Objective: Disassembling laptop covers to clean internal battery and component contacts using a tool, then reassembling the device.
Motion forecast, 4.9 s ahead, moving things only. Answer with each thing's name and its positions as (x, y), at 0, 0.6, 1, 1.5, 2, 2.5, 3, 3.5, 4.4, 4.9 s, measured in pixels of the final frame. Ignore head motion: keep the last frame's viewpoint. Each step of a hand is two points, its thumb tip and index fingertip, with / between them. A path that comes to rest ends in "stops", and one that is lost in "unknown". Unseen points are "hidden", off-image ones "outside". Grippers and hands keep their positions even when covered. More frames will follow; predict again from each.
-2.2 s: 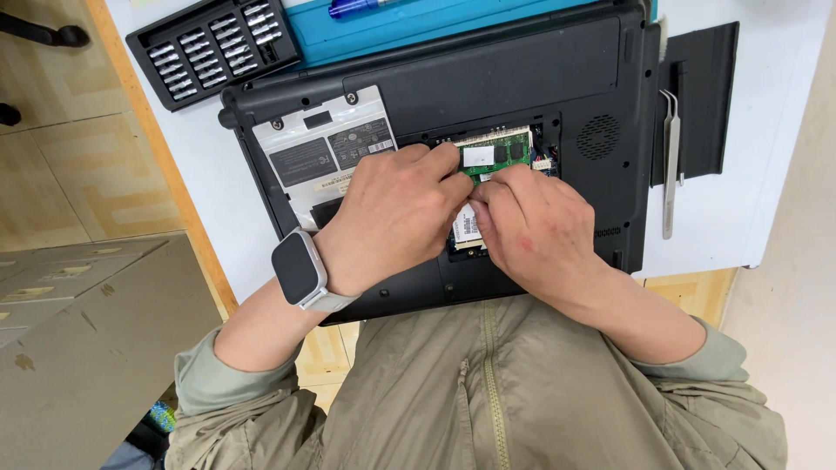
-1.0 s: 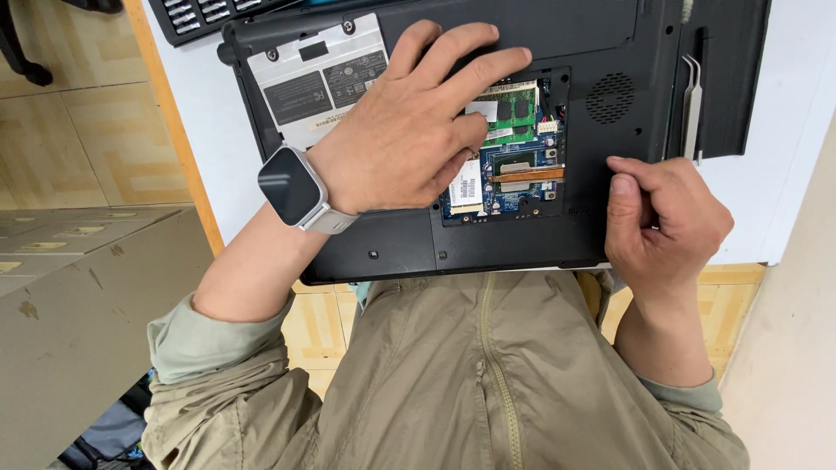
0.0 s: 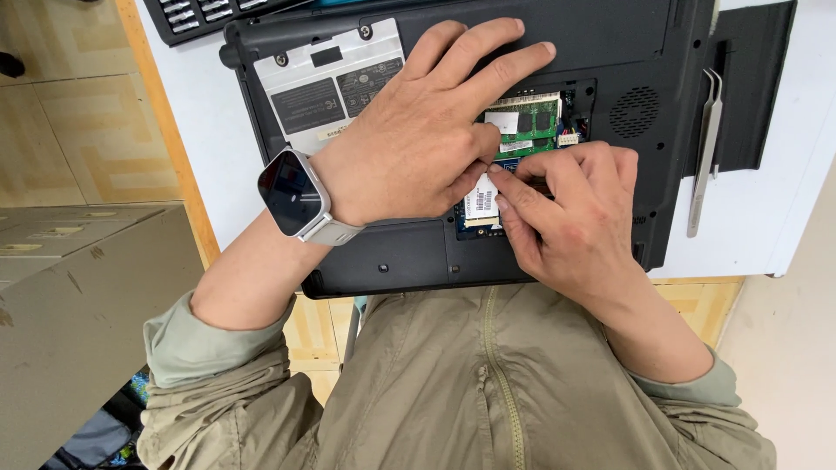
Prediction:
left hand: (488, 154)/(462, 157) (485, 147)/(478, 152) (476, 142)/(476, 148) (477, 144)/(476, 135) (478, 143)/(477, 132) (472, 143)/(472, 143) (483, 139)/(475, 147) (495, 157)/(484, 148) (491, 144)/(482, 159) (493, 152)/(477, 154)
right hand: (503, 187)/(490, 171) (557, 155)/(488, 158) (542, 147)/(493, 160) (536, 139)/(495, 152) (549, 147)/(501, 153) (553, 147)/(501, 156) (537, 168)/(501, 158) (699, 159)/(710, 153) (711, 139)/(715, 144) (711, 141)/(712, 147)

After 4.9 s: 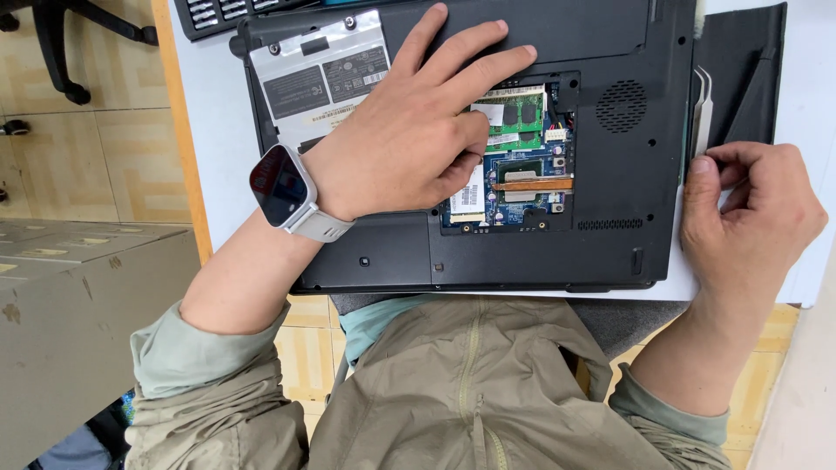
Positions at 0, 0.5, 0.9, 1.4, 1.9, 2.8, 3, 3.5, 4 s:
left hand: (476, 151)/(460, 152) (483, 145)/(467, 145) (481, 148)/(461, 146) (478, 153)/(460, 151) (441, 133)/(454, 157) (465, 143)/(458, 136) (459, 137)/(445, 152) (464, 138)/(464, 152) (452, 137)/(456, 150)

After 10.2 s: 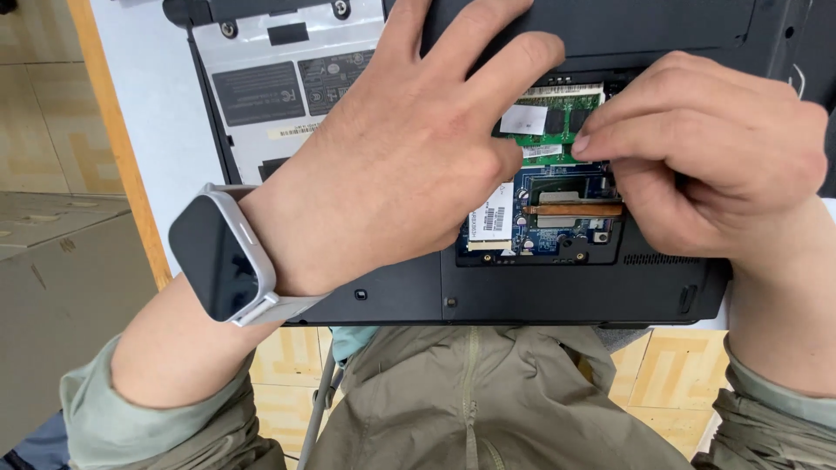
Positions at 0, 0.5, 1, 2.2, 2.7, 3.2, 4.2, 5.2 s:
left hand: (489, 150)/(486, 171) (525, 150)/(515, 158) (488, 155)/(474, 155) (506, 176)/(506, 165) (513, 157)/(505, 153) (497, 150)/(518, 163) (494, 168)/(499, 160) (536, 142)/(510, 144)
right hand: (611, 116)/(579, 146) (619, 101)/(594, 143) (616, 101)/(591, 142) (623, 103)/(595, 146) (622, 102)/(596, 147) (621, 102)/(596, 147) (624, 107)/(588, 149) (617, 108)/(585, 148)

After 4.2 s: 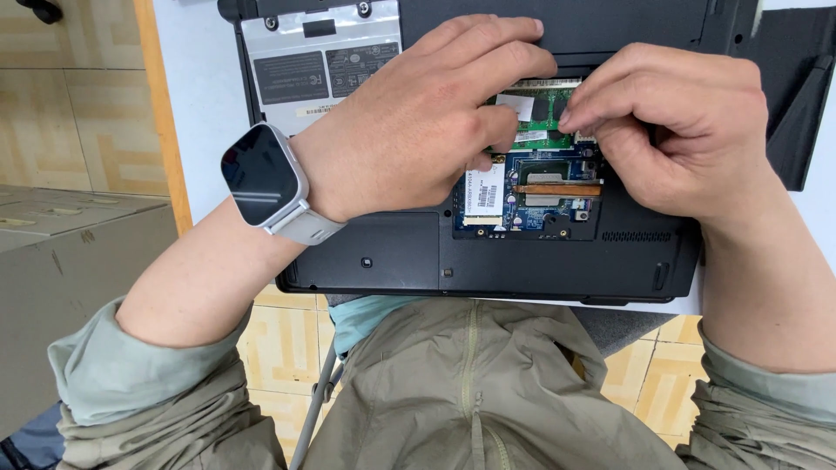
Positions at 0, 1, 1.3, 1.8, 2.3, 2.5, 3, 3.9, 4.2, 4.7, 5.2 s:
left hand: (489, 151)/(493, 143) (525, 128)/(503, 130) (514, 137)/(498, 129) (523, 136)/(501, 130) (514, 141)/(486, 148) (503, 141)/(479, 148) (501, 144)/(465, 144) (509, 139)/(463, 144) (493, 146)/(486, 147) (496, 137)/(492, 136) (494, 142)/(484, 138)
right hand: (597, 96)/(568, 131) (591, 95)/(565, 130) (594, 96)/(566, 129) (593, 96)/(567, 129) (593, 97)/(570, 129) (596, 97)/(570, 129) (598, 99)/(566, 131) (539, 155)/(504, 159) (546, 150)/(506, 157) (550, 142)/(506, 154) (544, 139)/(498, 153)

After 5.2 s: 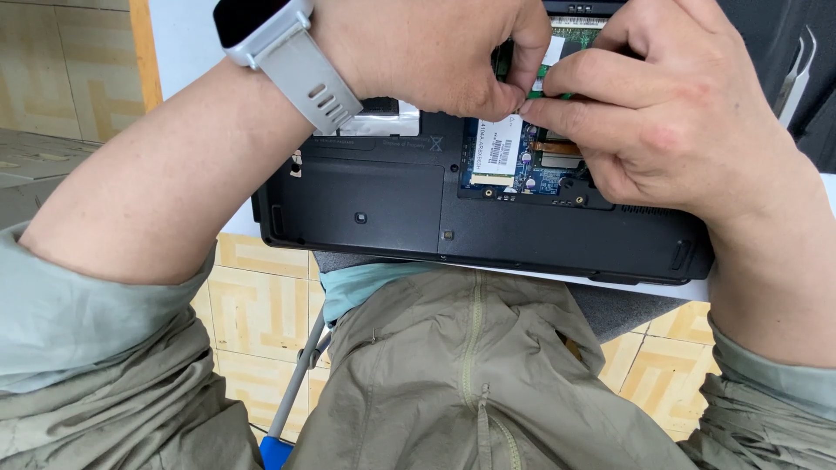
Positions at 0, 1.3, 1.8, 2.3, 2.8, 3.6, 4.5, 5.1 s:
laptop access cover with black vented outside and silver inside: (379, 115) (379, 115) (379, 115) (379, 115) (384, 98) (437, 83) (546, 186) (540, 165)
left hand: (515, 98)/(505, 93) (507, 96)/(499, 89) outside outside (341, 108)/(240, 32) (359, 106)/(307, 68) (438, 68)/(451, 53) (425, 26)/(428, 24)
right hand: (575, 94)/(520, 109) (589, 94)/(524, 104) (530, 107)/(532, 115) (601, 99)/(540, 108) (400, 175)/(422, 101) (521, 94)/outside (614, 265)/(580, 244) (585, 222)/(548, 201)

